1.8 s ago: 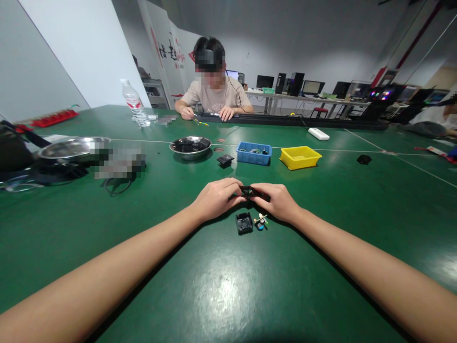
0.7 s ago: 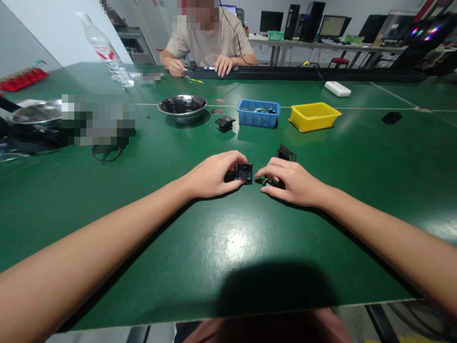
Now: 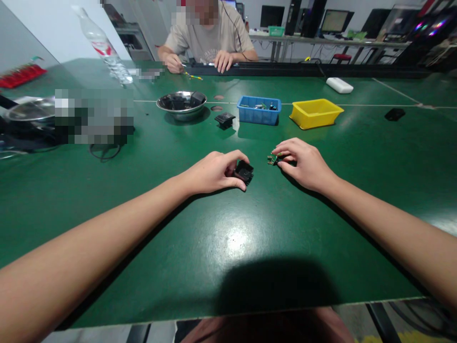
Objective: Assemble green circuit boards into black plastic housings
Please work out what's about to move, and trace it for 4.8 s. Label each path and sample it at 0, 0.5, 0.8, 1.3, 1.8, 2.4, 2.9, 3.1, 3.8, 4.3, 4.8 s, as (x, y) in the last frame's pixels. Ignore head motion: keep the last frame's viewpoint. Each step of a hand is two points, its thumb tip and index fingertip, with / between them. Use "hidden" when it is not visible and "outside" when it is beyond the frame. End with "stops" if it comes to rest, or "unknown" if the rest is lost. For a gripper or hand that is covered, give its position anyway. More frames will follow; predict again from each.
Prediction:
black plastic housing: (243, 172) (247, 169) (246, 169) (249, 168) (257, 171) (257, 171) (257, 172) (256, 173) (255, 170) (245, 165) (242, 169)
green circuit board: (273, 159) (271, 165) (268, 164) (264, 166) hidden hidden hidden hidden hidden (265, 166) (265, 165)
left hand: (249, 188)/(248, 166) (245, 179)/(245, 164) (243, 176)/(246, 163) (251, 178)/(247, 164) (250, 179)/(250, 165) (251, 181)/(250, 167) (251, 182)/(249, 168) (251, 182)/(250, 168) (249, 179)/(251, 165) (245, 174)/(245, 161) (244, 176)/(247, 163)
right hand: (280, 163)/(271, 157) (273, 170)/(268, 162) (273, 173)/(263, 157) (261, 180)/(255, 159) (260, 180)/(258, 166) (260, 183)/(258, 166) (260, 183)/(258, 166) (260, 183)/(257, 167) (260, 182)/(258, 166) (264, 173)/(262, 167) (268, 170)/(265, 168)

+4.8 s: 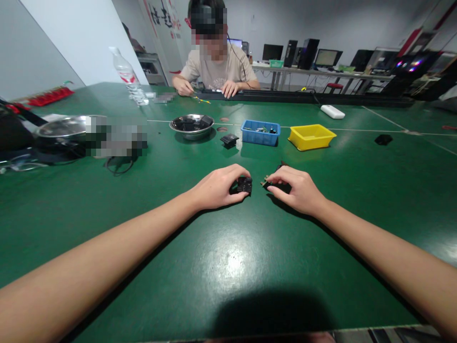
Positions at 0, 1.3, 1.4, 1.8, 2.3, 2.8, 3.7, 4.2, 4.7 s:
right hand: (269, 188)/(266, 186) (274, 179)/(269, 181) (275, 179)/(270, 181) (275, 181)/(270, 185) (272, 184)/(265, 187) (274, 190)/(262, 191) (279, 190)/(271, 186) (273, 192)/(262, 185) (273, 192)/(261, 183)

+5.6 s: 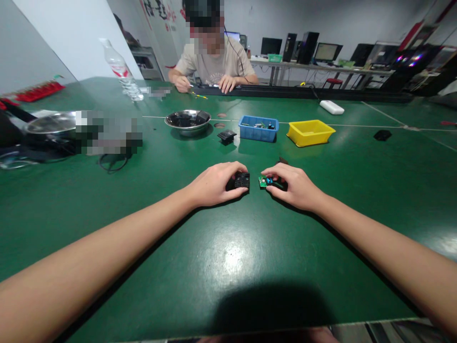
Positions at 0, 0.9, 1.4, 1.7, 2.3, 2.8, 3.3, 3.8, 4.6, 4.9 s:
green circuit board: (266, 181) (265, 181) (264, 181) (264, 181) (261, 186) (263, 179) (264, 179) (265, 171) stops
right hand: (268, 187)/(261, 179) (268, 187)/(262, 180) (269, 187)/(262, 179) (270, 185)/(266, 183) (264, 193)/(259, 185) (265, 187)/(264, 180) (265, 192)/(265, 193) (268, 187)/(261, 179) (269, 188)/(263, 183) (269, 187)/(263, 183)

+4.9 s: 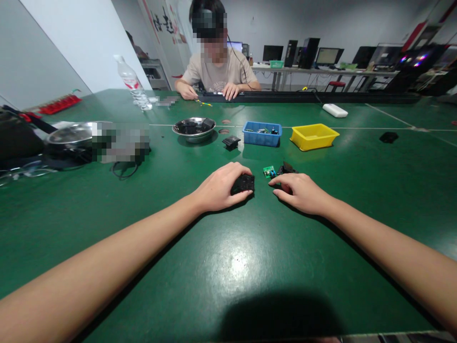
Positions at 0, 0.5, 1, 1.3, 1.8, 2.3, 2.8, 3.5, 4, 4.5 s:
left hand: (251, 192)/(250, 179) (251, 191)/(251, 177) (250, 189)/(251, 177) (244, 188)/(247, 176) (244, 185)/(249, 170) stops
right hand: (274, 192)/(268, 187) (274, 192)/(268, 187) (274, 192)/(268, 187) (274, 192)/(268, 187) (274, 192)/(268, 187) (274, 192)/(268, 188) (288, 177)/(281, 164) (289, 173)/(283, 163) (288, 177)/(281, 170) (291, 168)/(289, 168)

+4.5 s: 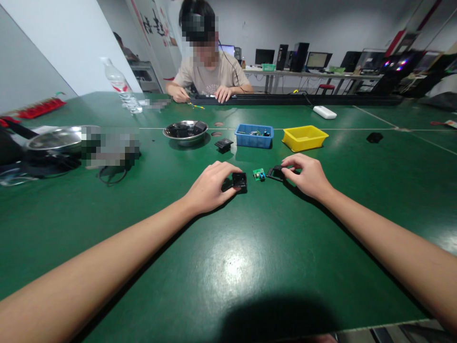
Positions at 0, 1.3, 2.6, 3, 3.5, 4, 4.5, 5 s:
black square cover plate: (279, 171) (290, 159) stops
right hand: (283, 169)/(281, 169) (277, 181)/(276, 176) (281, 180)/(274, 171) (284, 178)/(274, 171) (286, 179)/(276, 175) (284, 186)/(272, 177) (281, 180)/(273, 169) (280, 174)/(278, 174)

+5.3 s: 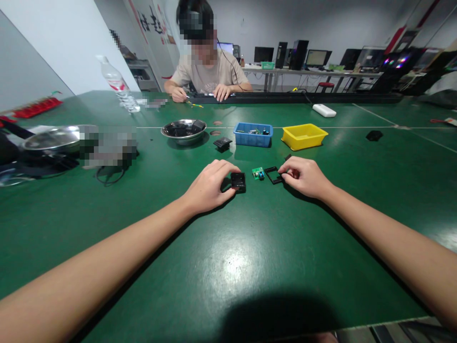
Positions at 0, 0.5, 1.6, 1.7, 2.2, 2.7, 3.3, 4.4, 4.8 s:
right hand: (284, 176)/(279, 176) (277, 182)/(278, 184) (277, 179)/(276, 182) (277, 179)/(276, 183) (276, 180)/(275, 183) (276, 180)/(271, 176) (275, 180)/(269, 181) (288, 168)/(284, 158) (290, 167)/(288, 167)

